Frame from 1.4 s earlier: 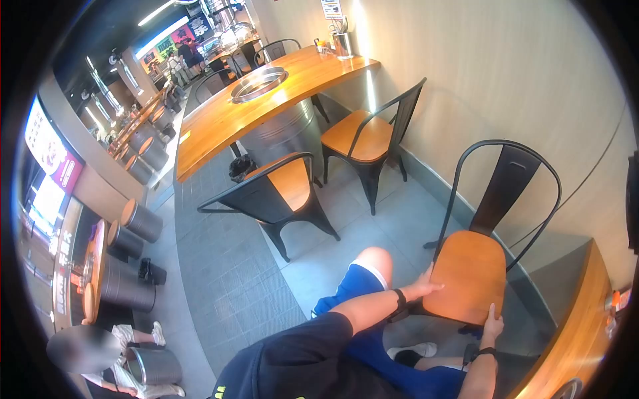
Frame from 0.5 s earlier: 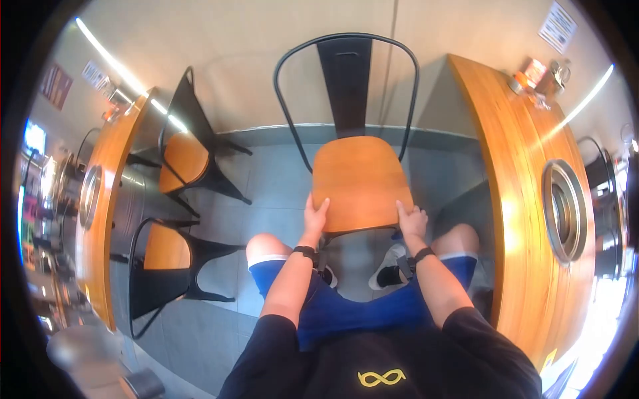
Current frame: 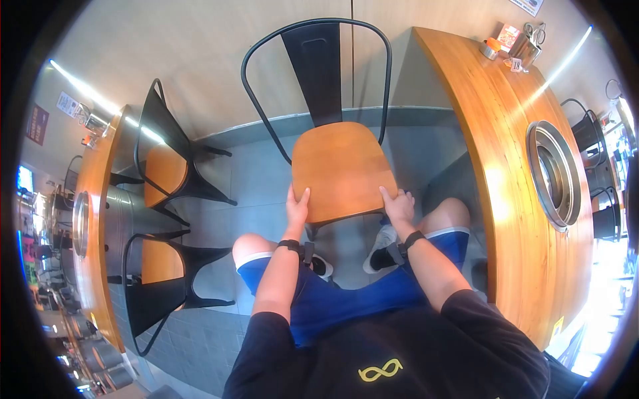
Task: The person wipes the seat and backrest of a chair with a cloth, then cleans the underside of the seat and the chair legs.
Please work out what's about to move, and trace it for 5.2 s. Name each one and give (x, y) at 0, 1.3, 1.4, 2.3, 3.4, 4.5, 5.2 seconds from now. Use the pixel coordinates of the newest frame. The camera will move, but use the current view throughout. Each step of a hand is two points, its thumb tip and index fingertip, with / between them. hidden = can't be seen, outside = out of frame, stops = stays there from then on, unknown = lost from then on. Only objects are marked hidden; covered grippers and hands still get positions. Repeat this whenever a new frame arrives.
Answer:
black metal chair with wooden seat: (334, 150) hidden hidden (342, 147) (350, 143) (332, 150) (333, 151)
blue cloth: hidden hidden hidden (368, 182) (328, 166) (300, 183) (367, 176)

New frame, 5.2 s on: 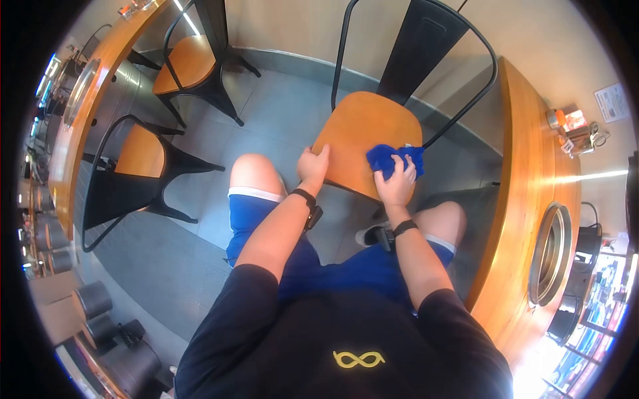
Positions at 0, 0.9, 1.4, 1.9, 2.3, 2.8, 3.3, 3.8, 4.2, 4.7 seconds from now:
black metal chair with wooden seat: (373, 120) (382, 120) (377, 118) (378, 115) (378, 116) (379, 118) (381, 120) (388, 123) (385, 119) (389, 117)
blue cloth: (394, 161) (397, 161) (397, 161) (397, 161) (396, 161) (397, 161) (400, 161) (407, 165) stops

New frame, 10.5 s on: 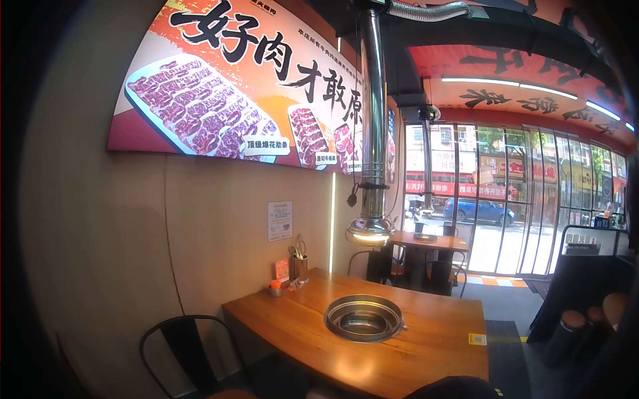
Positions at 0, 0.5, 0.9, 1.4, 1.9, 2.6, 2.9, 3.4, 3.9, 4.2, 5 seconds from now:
blue cloth: hidden outside outside outside outside (377, 280) (341, 249) (222, 381) outside (239, 391) outside

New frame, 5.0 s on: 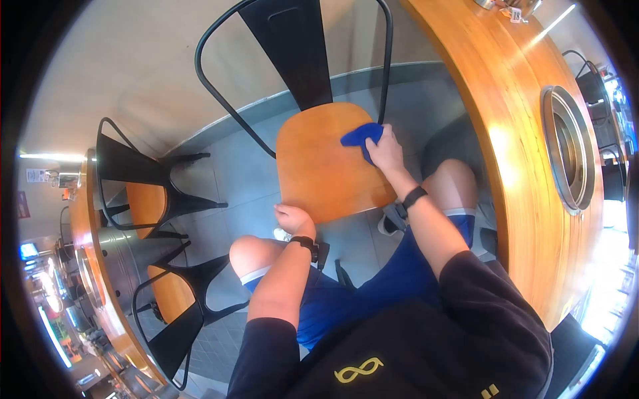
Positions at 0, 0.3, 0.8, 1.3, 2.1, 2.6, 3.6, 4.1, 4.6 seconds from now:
black metal chair with wooden seat: (323, 130) (324, 129) (325, 129) (319, 133) (314, 143) (337, 131) (314, 141) stops
blue cloth: (363, 139) (368, 149) (304, 193) (372, 170) (328, 118) (299, 123) (315, 111) (306, 80) (289, 83)
left hand: (275, 205)/(280, 205) (275, 203)/(281, 203) (258, 213)/(282, 193) (254, 213)/(283, 192) (272, 202)/(286, 195) (270, 203)/(282, 207) stops
right hand: (367, 140)/(383, 129) (366, 165)/(383, 150) (303, 222)/(293, 206) (355, 187)/(361, 167) (320, 129)/(329, 105) (289, 142)/(290, 118) (317, 122)/(328, 99) (310, 94)/(311, 73) (298, 97)/(289, 75)

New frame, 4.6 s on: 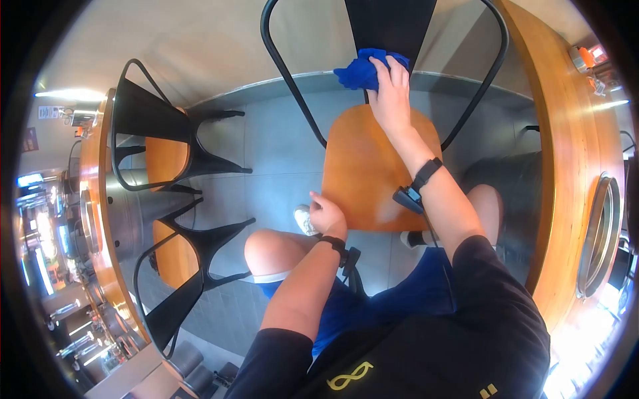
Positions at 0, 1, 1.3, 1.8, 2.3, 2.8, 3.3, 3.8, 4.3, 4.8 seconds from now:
black metal chair with wooden seat: (371, 138) (367, 141) (392, 127) (383, 128) (382, 131) (381, 131) (387, 130) (372, 130) (401, 121) (386, 128)
blue cloth: (370, 70) (373, 100) (351, 146) (414, 159) (454, 141) (486, 79) outside outside (285, 54) (327, 125)
right hand: (375, 89)/(373, 62) (369, 117)/(371, 100) (363, 171)/(353, 153) (421, 177)/(434, 161) (466, 132)/(460, 127) (496, 69)/(503, 78) outside outside (279, 90)/(268, 79) (313, 148)/(309, 142)

